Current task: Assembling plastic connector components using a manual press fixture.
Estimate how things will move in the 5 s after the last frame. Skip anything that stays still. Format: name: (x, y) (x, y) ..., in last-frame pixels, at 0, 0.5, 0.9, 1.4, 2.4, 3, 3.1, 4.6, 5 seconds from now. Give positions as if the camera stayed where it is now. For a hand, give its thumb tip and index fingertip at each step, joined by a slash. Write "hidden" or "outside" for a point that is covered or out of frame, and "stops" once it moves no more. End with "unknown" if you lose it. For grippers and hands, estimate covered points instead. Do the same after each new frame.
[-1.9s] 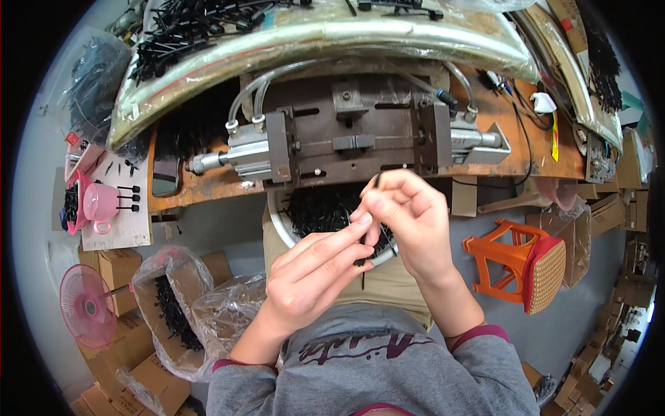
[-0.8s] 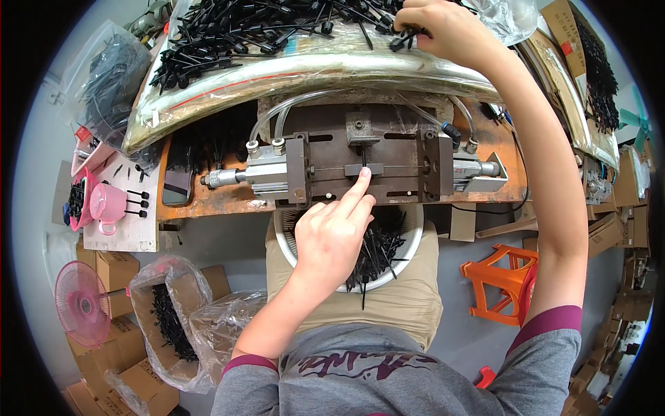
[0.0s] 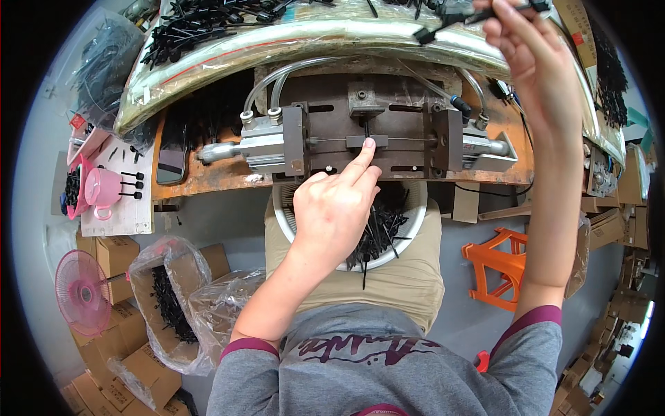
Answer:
black plastic wand with cap: (368, 137) (370, 152) hidden hidden hidden hidden hidden hidden hidden
black plastic wand with cap: (457, 22) (423, 168) (372, 148) (369, 137) hidden hidden hidden hidden hidden
black plastic wand with cap: (461, 21) (426, 163) (444, 163) (434, 182) (369, 149) (369, 137) (370, 137) (348, 217) (370, 225)
black plastic wand with cap: (509, 10) (448, 133) (476, 140) (468, 158) (480, 158) (429, 161) (425, 162) (387, 191) (372, 230)
left hand: (372, 192)/(371, 177) (383, 225)/(384, 187) (368, 200)/(370, 182) (369, 193)/(370, 176) (367, 202)/(368, 184) (370, 190)/(370, 175) (370, 190)/(370, 175) (346, 257)/(346, 233) (366, 242)/(368, 224)
right hand: (506, 12)/outside (447, 138)/(424, 121) (470, 144)/(457, 129) (455, 165)/(447, 151) (487, 160)/(466, 126) (412, 207)/(426, 180) (410, 206)/(422, 180) (380, 238)/(387, 217) (373, 276)/(375, 259)

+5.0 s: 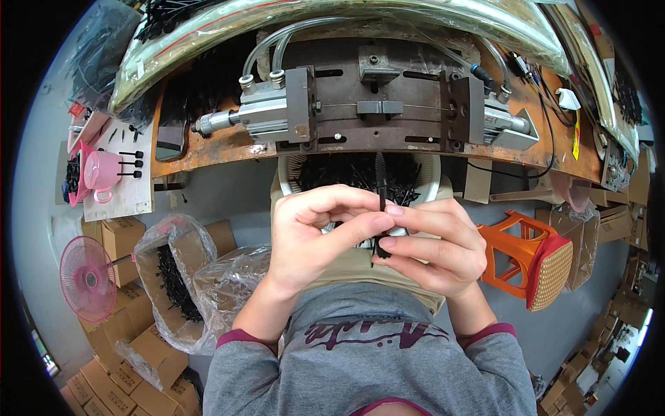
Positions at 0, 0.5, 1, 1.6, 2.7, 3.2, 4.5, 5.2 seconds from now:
black plastic wand with cap: hidden hidden hidden hidden hidden hidden outside (401, 84)
black plastic wand with cap: hidden hidden hidden hidden outside outside outside (401, 94)
left hand: (376, 219)/(379, 198) (372, 222)/(385, 215) (380, 215)/(379, 198) (251, 184)/(262, 154) (285, 207)/(254, 168) (301, 210)/(256, 164) (352, 213)/(340, 159) (400, 151)/(413, 117)
right hand: (383, 256)/(386, 238) (380, 266)/(383, 252) (393, 253)/(404, 227) (490, 42)/(485, 26) outside unknown

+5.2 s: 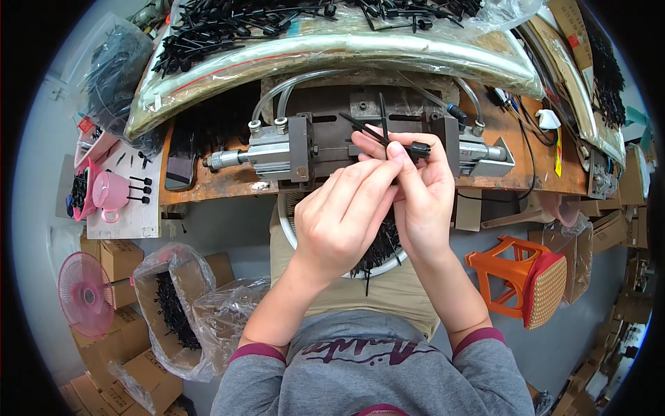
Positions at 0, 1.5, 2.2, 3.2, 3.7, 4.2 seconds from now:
black plastic wand with cap: (384, 130) (369, 150) (369, 152) (369, 164) hidden hidden
black plastic wand with cap: (384, 138) (433, 173) (437, 152) (390, 170) (370, 149) (368, 161)
left hand: (386, 188)/(394, 159) (376, 199)/(374, 183) (372, 204)/(371, 186) (372, 220)/(371, 201) (384, 275)/(377, 254) (375, 273)/(371, 266)
right hand: (398, 147)/(397, 133) (440, 193)/(435, 173) (430, 188)/(436, 162) (391, 215)/(392, 197) (375, 198)/(374, 184) (410, 92)/(415, 76)

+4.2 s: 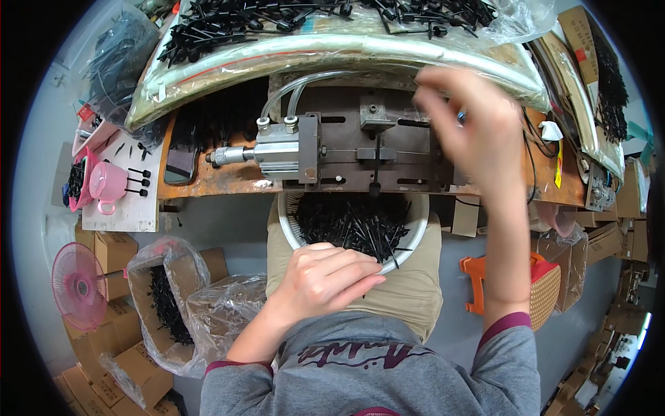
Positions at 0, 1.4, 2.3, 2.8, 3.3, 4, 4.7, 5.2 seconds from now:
black plastic wand with cap: hidden hidden hidden (449, 29) (413, 166) (376, 156) (376, 155) hidden
black plastic wand with cap: hidden hidden hidden (454, 26) (417, 191) (449, 182) (433, 195) (397, 217)
black plastic wand with cap: hidden hidden hidden (438, 31) (397, 225) (433, 208) (421, 228) (433, 229)
black plastic wand with cap: hidden hidden outside (470, 20) (424, 177) (468, 185) (459, 193) (467, 191)
black plastic wand with cap: hidden hidden (480, 1) (472, 23) (428, 183) (472, 190) (463, 197) (469, 195)
left hand: (377, 277)/(373, 270) (398, 280)/(387, 275) (379, 253)/(385, 243) (361, 217)/(370, 196) (376, 220)/(397, 199) (372, 202)/(377, 185) (379, 209)/(389, 178) (380, 251)/(388, 217)
right hand: (423, 98)/(429, 82) outside outside (463, 12)/(452, 9) (409, 180)/(401, 173) (451, 185)/(453, 179) (439, 200)/(441, 194) (455, 199)/(452, 185)

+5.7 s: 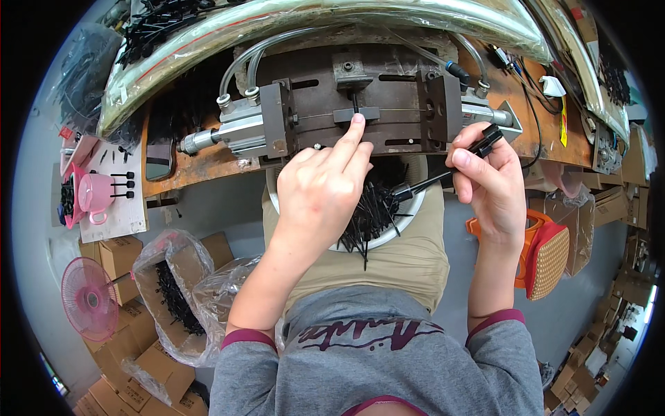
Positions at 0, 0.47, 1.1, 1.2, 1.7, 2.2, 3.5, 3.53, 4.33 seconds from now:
black plastic wand with cap: (428, 182) (425, 175) (356, 124) (356, 123) (356, 113) hidden hidden hidden hidden
black plastic wand with cap: (473, 151) (471, 147) (475, 129) (478, 135) (462, 161) (367, 133) hidden hidden hidden
black plastic wand with cap: (476, 155) (474, 153) (473, 134) (475, 138) (467, 161) (430, 129) (357, 119) (356, 116) (362, 161)
left hand: (362, 169)/(360, 152) (363, 172)/(361, 149) (366, 188)/(363, 164) (361, 178)/(361, 158) (369, 173)/(366, 152) (377, 191)/(381, 163) (365, 243)/(363, 213) (367, 244)/(364, 212) (348, 232)/(346, 221)
right hand: (455, 153)/(456, 140) (454, 148)/(457, 137) (485, 134)/(482, 110) (485, 138)/(488, 116) (456, 158)/(460, 147) (422, 158)/(421, 135) (372, 179)/(368, 158) (371, 177)/(367, 156) outside

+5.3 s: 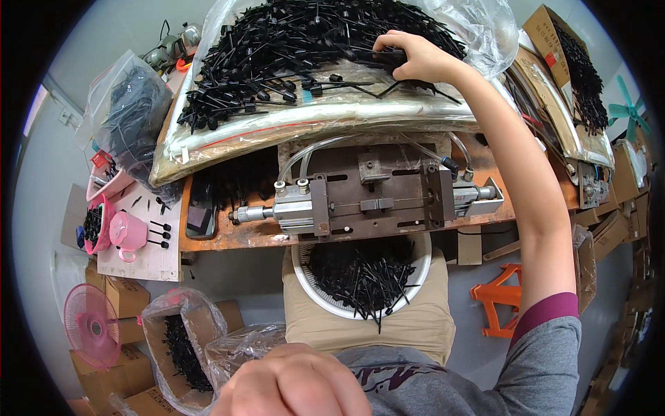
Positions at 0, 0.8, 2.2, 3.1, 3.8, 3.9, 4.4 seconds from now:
black plastic wand with cap: (393, 56) (441, 54) (375, 201) (381, 254) hidden hidden hidden
black plastic wand with cap: (397, 58) (445, 50) (450, 213) (388, 212) (377, 213) (377, 213) hidden
left hand: outside (376, 297)/(378, 286) (378, 245)/(380, 230) (382, 292)/(384, 272) (385, 307)/(386, 291) (383, 306)/(385, 291) (380, 304)/(386, 288)
right hand: (395, 75)/(374, 51) (429, 44)/(429, 43) (442, 238)/(450, 220) (395, 253)/(395, 238) (415, 185)/(420, 178) (457, 121)/(462, 111) (473, 96)/(473, 97)

